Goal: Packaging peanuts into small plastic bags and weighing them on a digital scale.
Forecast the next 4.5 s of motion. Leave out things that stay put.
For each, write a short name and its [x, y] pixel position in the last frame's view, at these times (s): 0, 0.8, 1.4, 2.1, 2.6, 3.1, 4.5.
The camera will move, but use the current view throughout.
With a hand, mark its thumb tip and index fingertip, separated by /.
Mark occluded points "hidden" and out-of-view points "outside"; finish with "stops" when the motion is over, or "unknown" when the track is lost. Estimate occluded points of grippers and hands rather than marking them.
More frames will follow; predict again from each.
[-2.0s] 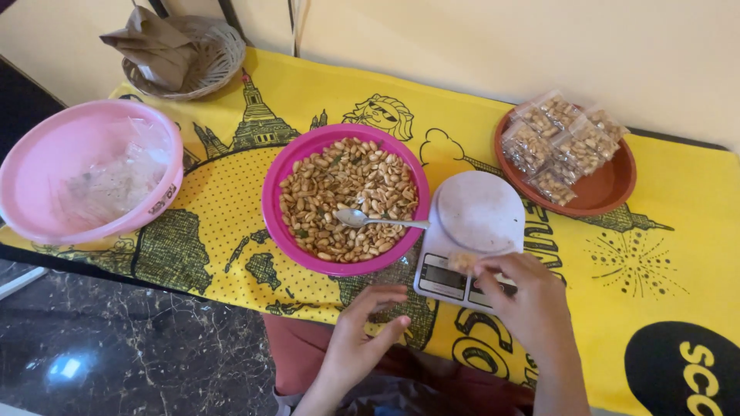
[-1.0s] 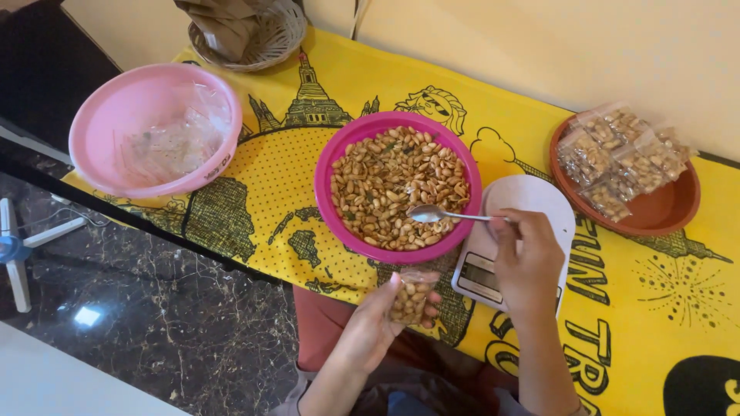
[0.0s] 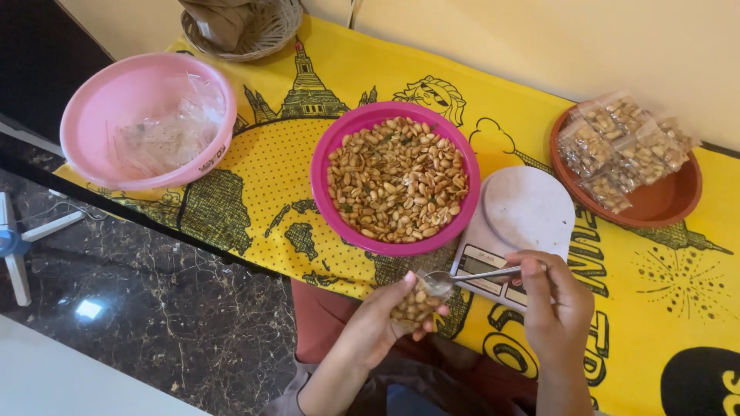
small clear zip bag of peanuts: [416, 303] [411, 303] [441, 296] [545, 220] [540, 212] [539, 210] [538, 216]
metal spoon: [466, 278] [460, 269] [454, 194] [659, 245] [623, 228] [617, 215] [585, 223]
left hand: [413, 276]/[442, 295] [411, 273]/[435, 294] [460, 304]/[457, 302] [558, 219]/[560, 181] [540, 230]/[544, 185] [537, 224]/[541, 185] [525, 226]/[538, 198]
right hand: [530, 262]/[507, 262] [505, 236]/[485, 241] [481, 227]/[479, 209] [718, 277]/[698, 266] [680, 248]/[662, 240] [676, 224]/[653, 221] [638, 228]/[616, 226]

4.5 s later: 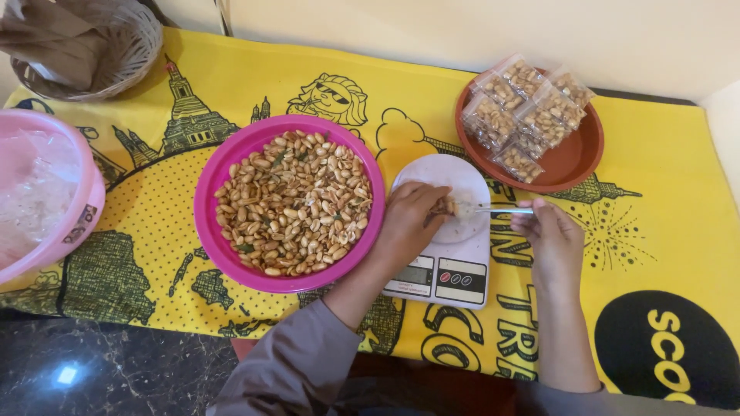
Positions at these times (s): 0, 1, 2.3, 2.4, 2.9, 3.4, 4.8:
metal spoon: [491, 209] [520, 210] [492, 221] [484, 216] [483, 222] [489, 228] [337, 232]
right hand: [542, 203]/[523, 204] [587, 212]/[567, 211] [542, 235]/[530, 228] [530, 232]/[518, 224] [533, 229]/[516, 226] [542, 231]/[523, 231] [375, 264]/[368, 252]

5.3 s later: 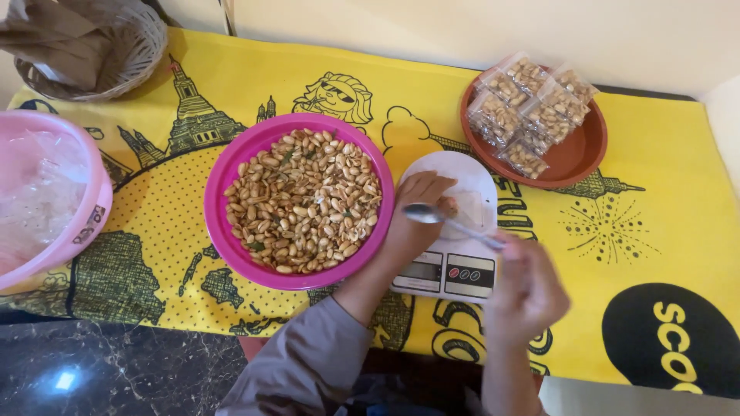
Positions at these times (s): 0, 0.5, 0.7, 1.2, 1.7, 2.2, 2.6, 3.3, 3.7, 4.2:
metal spoon: [451, 224] [524, 218] [519, 213] [494, 213] [494, 211] [499, 217] [527, 222] [404, 209] [319, 250] [320, 251]
left hand: [449, 198]/[452, 183] [451, 206]/[453, 186] [454, 214]/[457, 186] [448, 217]/[459, 190] [454, 218]/[458, 193] [451, 214]/[455, 202] [449, 213]/[459, 187] [450, 207]/[456, 188] [443, 202]/[456, 186] [452, 204]/[460, 184]
right hand: [509, 246]/[496, 240] [588, 219]/[574, 210] [579, 211]/[564, 204] [547, 210]/[530, 208] [554, 209]/[533, 209] [555, 214]/[534, 218] [584, 219]/[561, 224] [457, 234]/[449, 217] [338, 278]/[336, 265] [342, 281]/[342, 271]

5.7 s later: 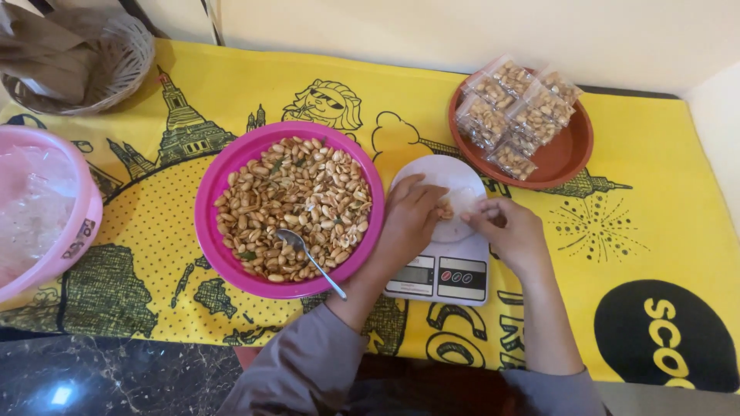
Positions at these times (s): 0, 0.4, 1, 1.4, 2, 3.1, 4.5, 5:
small clear zip bag of peanuts: [452, 208] [459, 211] [462, 222] [462, 217] [463, 215] [464, 221] [472, 226] [467, 211]
left hand: [439, 208]/[446, 191] [459, 221]/[455, 197] [457, 215]/[450, 184] [453, 211]/[445, 181] [455, 213]/[447, 188] [457, 215]/[450, 191] [461, 214]/[435, 182] [465, 222]/[447, 182]
right hand: [469, 215]/[478, 208] [472, 209]/[471, 196] [468, 223]/[469, 212] [473, 218]/[471, 209] [474, 221]/[473, 208] [475, 217]/[469, 212] [492, 210]/[483, 207] [472, 221]/[475, 201]

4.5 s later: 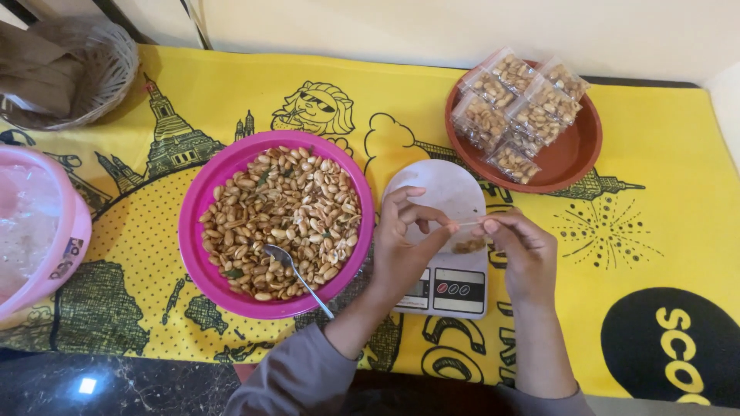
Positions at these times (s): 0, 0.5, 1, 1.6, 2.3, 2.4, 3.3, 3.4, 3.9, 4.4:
small clear zip bag of peanuts: [466, 238] [462, 221] [462, 226] [463, 231] [461, 230] [463, 230] [463, 218] [463, 218] [464, 211] [464, 209]
left hand: [454, 226]/[426, 192] [460, 233]/[440, 190] [469, 250]/[457, 198] [465, 241]/[455, 205] [459, 236]/[449, 201] [462, 237]/[452, 203] [464, 244]/[451, 190] [463, 245]/[451, 190] [465, 243]/[449, 190] [462, 239]/[444, 188]
right hand: [488, 220]/[478, 217] [467, 232]/[471, 209] [472, 240]/[467, 226] [469, 237]/[476, 221] [465, 234]/[473, 205] [465, 233]/[475, 205] [465, 238]/[468, 221] [465, 238]/[464, 223] [466, 237]/[473, 218] [461, 236]/[466, 223]

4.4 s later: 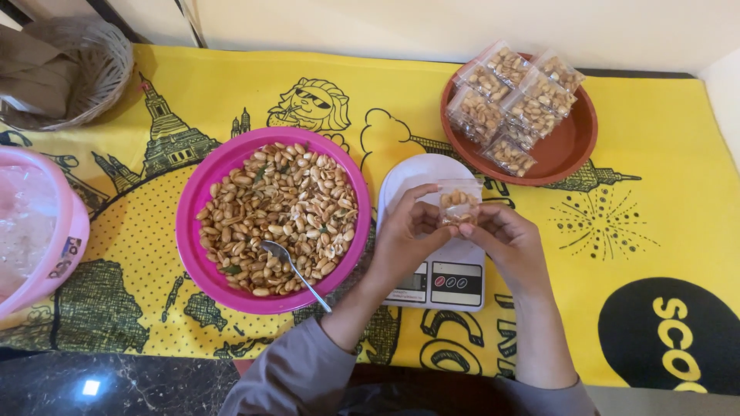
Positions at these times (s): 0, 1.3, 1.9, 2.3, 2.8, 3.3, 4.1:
small clear zip bag of peanuts: [459, 203] [457, 210] [458, 198] [459, 196] [455, 205] [452, 201] [521, 162]
left hand: [457, 233]/[438, 183] [450, 229]/[436, 186] [452, 222]/[442, 197] [453, 222]/[444, 197] [446, 217]/[442, 200] [458, 222]/[443, 199] [462, 231]/[459, 236]
right hand: [457, 230]/[461, 217] [450, 234]/[455, 224] [461, 222]/[463, 212] [464, 222]/[468, 211] [471, 215]/[473, 206] [457, 231]/[468, 210] [544, 155]/[536, 152]

